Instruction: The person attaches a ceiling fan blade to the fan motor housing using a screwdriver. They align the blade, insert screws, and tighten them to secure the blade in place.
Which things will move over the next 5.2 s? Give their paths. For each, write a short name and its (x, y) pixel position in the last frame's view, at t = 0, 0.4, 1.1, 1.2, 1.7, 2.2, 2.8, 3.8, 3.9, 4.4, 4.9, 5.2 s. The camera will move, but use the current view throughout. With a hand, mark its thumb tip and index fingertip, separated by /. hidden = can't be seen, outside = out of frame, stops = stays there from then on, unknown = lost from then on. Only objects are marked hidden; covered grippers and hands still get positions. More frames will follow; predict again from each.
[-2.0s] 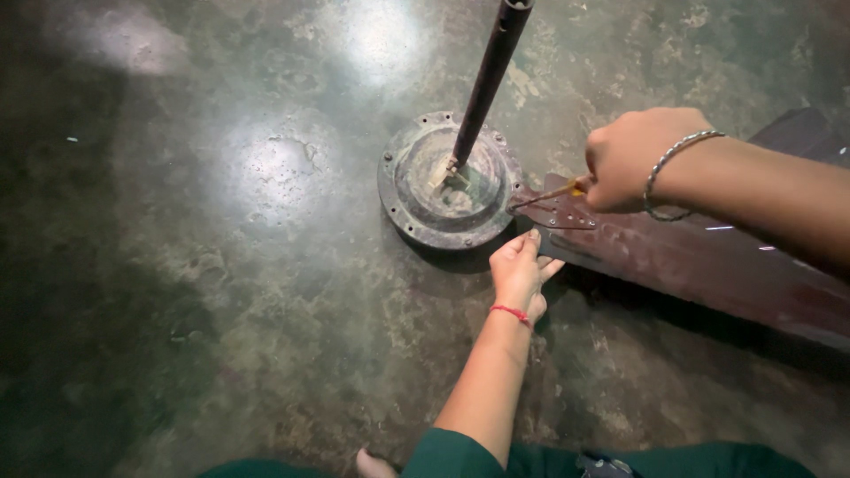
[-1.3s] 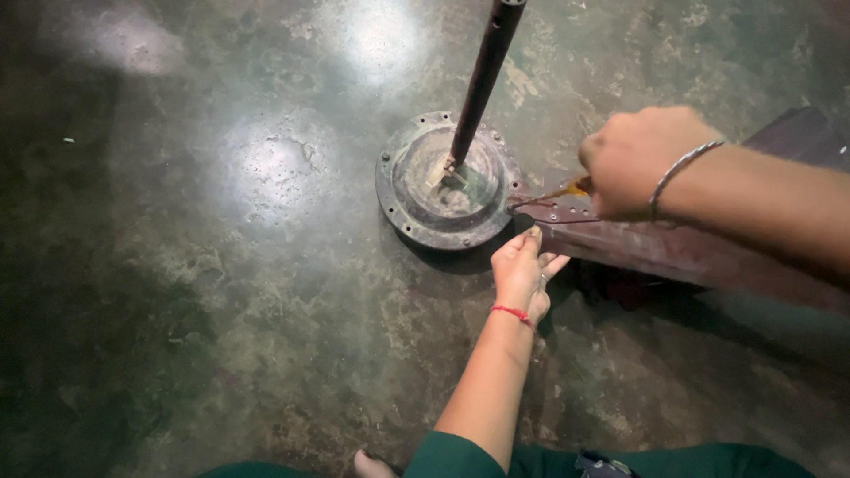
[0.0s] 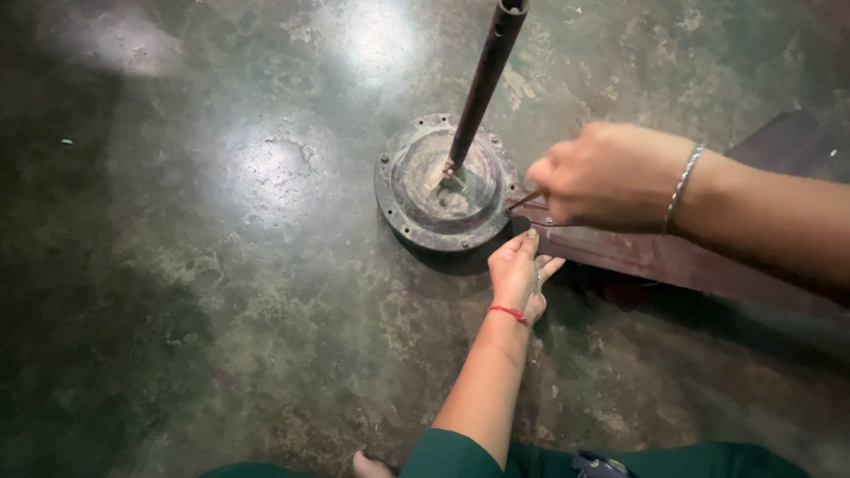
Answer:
yellow-handled screwdriver: (542, 191) (559, 192) (545, 194) (561, 188) (543, 202) (559, 183) (539, 197) (535, 197) (552, 191) (530, 208) (563, 189) (565, 194)
brown fan blade: (691, 259) (702, 250) (692, 260) (698, 256) (693, 267) (699, 253) (687, 264) (690, 265) (694, 260) (691, 277) (693, 260) (694, 261)
right hand: (582, 192)/(601, 186) (575, 191)/(593, 179) (555, 181)/(596, 182) (597, 191)/(603, 189) (592, 204)/(612, 193) (595, 185)/(580, 173) (577, 196)/(589, 190) (561, 194)/(566, 190) (585, 189)/(608, 187) (573, 229)/(588, 205) (603, 195)/(604, 197) (602, 201)/(601, 203)

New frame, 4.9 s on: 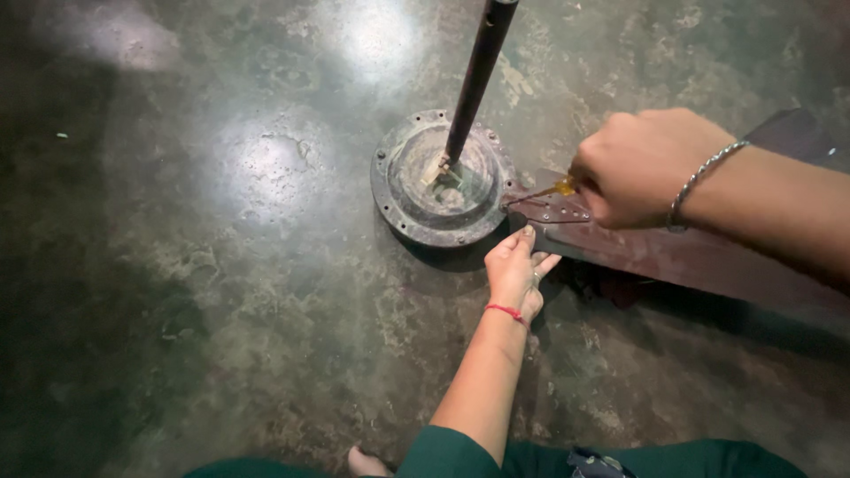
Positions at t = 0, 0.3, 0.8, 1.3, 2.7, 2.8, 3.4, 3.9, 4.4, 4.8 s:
right hand: (600, 194)/(601, 195) (599, 200)/(598, 201) (594, 178)/(595, 172) (569, 211)/(588, 179) (585, 211)/(614, 195) (598, 199)/(608, 190) (568, 187)/(608, 191) (588, 198)/(584, 190) (610, 201)/(612, 193) (583, 212)/(607, 192)

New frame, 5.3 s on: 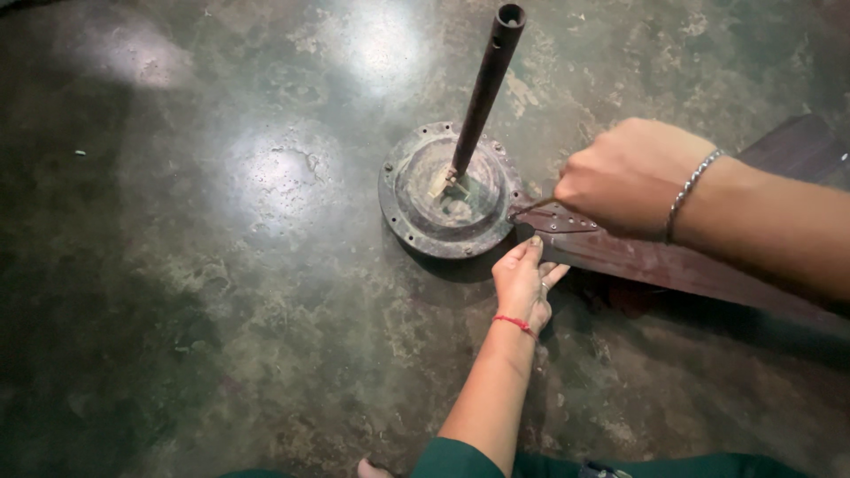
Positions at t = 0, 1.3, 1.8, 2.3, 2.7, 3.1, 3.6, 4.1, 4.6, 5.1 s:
yellow-handled screwdriver: (550, 200) (555, 199) (559, 200) (575, 200) (592, 197) (592, 199) (591, 200) (592, 202) (585, 199) (575, 192)
right hand: (597, 197)/(606, 199) (579, 219)/(566, 174) (607, 196)/(595, 177) (618, 198)/(602, 186) (616, 208)/(620, 190) (615, 214)/(622, 195) (612, 210)/(620, 194) (612, 209)/(621, 196) (603, 203)/(622, 189) (598, 209)/(593, 176)

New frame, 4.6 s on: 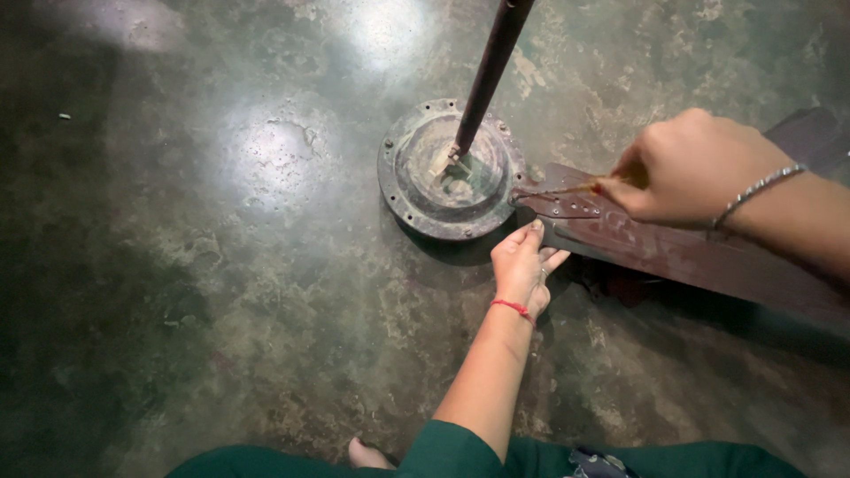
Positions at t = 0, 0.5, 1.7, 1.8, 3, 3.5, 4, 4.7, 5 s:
yellow-handled screwdriver: (591, 185) (582, 177) (558, 187) (559, 184) (669, 211) (614, 248) (582, 258) (618, 261) (595, 269)
brown fan blade: (700, 255) (699, 255) (717, 278) (719, 284) (751, 215) (751, 230) (762, 225) (792, 223) (798, 221)
brown fan blade: (807, 137) (807, 137) (807, 137) (807, 137) (807, 137) (807, 137) (807, 137) (807, 137) outside
brown fan blade: hidden hidden (796, 254) (796, 254) (796, 254) (796, 254) (796, 254) (796, 254) (814, 256)
left hand: (537, 223)/(547, 222) (537, 224)/(548, 224) (556, 238)/(569, 242) (557, 243)/(570, 247) (582, 249)/(592, 249) (538, 259)/(531, 253) (541, 284)/(540, 253) (585, 282)/(582, 263) (559, 265)/(558, 253)
right hand: (610, 190)/(630, 176) (605, 195)/(601, 161) (540, 221)/(562, 211) (537, 218)/(560, 211) (620, 233)/(626, 230) (582, 260)/(584, 259) (559, 279)/(592, 271) (622, 272)/(638, 261) (591, 282)/(616, 261)

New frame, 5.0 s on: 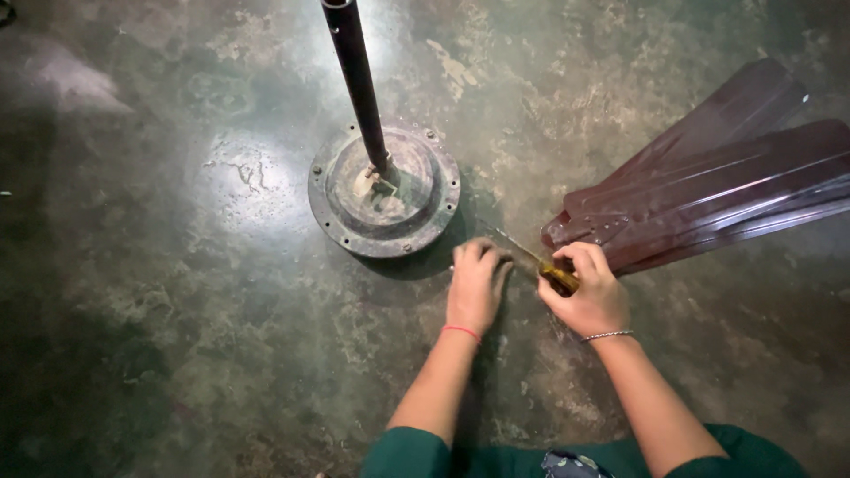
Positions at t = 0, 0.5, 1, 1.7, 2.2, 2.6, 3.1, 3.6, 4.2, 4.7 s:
yellow-handled screwdriver: (543, 266) (559, 269) (511, 247) (498, 237) (492, 233) (494, 237) (503, 240) (536, 294) stops
ceiling fan motor with downrod: (384, 189) (384, 189) (384, 189) (384, 198) (392, 203) (392, 202) stops
brown fan blade: (704, 190) (708, 183) (694, 191) (694, 191) (694, 191) (694, 191) (694, 191) (694, 191) (709, 179) (646, 209)
brown fan blade: (711, 123) (713, 118) (658, 124) stops
brown fan blade: (730, 223) (724, 217) (689, 227) stops
left hand: (510, 267)/(506, 255) (505, 268)/(494, 252) (474, 253)/(459, 232) (401, 135)/(397, 151) (412, 187)/(369, 168) (404, 193)/(390, 169) (424, 210)/(351, 165) (428, 212)/(349, 171) (432, 222)/(352, 173) (449, 252)/(373, 197)
right hand: (543, 279)/(561, 254) (555, 269)/(565, 258) (506, 276)/(524, 241) (500, 279)/(497, 255) (490, 280)/(496, 250) (499, 273)/(512, 246) (512, 273)/(527, 238) (563, 244)/(580, 201) (601, 252)/(593, 178) (499, 246)/(499, 162)

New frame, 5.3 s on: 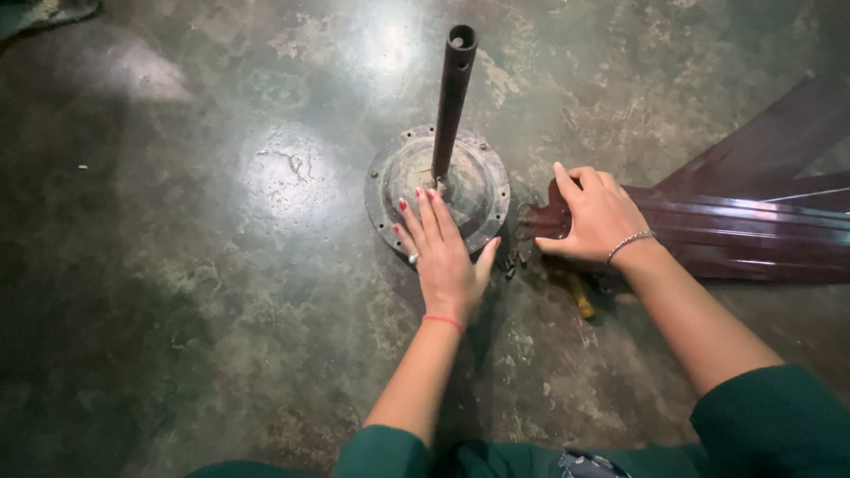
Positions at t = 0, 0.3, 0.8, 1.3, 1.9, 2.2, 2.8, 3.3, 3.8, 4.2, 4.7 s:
brown fan blade: (711, 236) (703, 230) (703, 236) (705, 255) (709, 259) (710, 259) (693, 263) (695, 265) (691, 260) (690, 258) (688, 271)
left hand: (495, 243)/(432, 196) (518, 241)/(517, 251) (514, 226)/(531, 237) (507, 221)/(529, 224) (522, 225)/(526, 223) (521, 225)/(525, 222) (517, 224)/(526, 225) stops
right hand: (539, 242)/(559, 161) (536, 242)/(548, 173) (568, 287)/(558, 184) (578, 285)/(567, 192) (577, 286)/(566, 191) (575, 287)/(565, 193) (587, 307)/(585, 298) (541, 306)/(546, 299) (539, 290)/(549, 289) (551, 312)/(555, 299) (526, 203)/(520, 190)

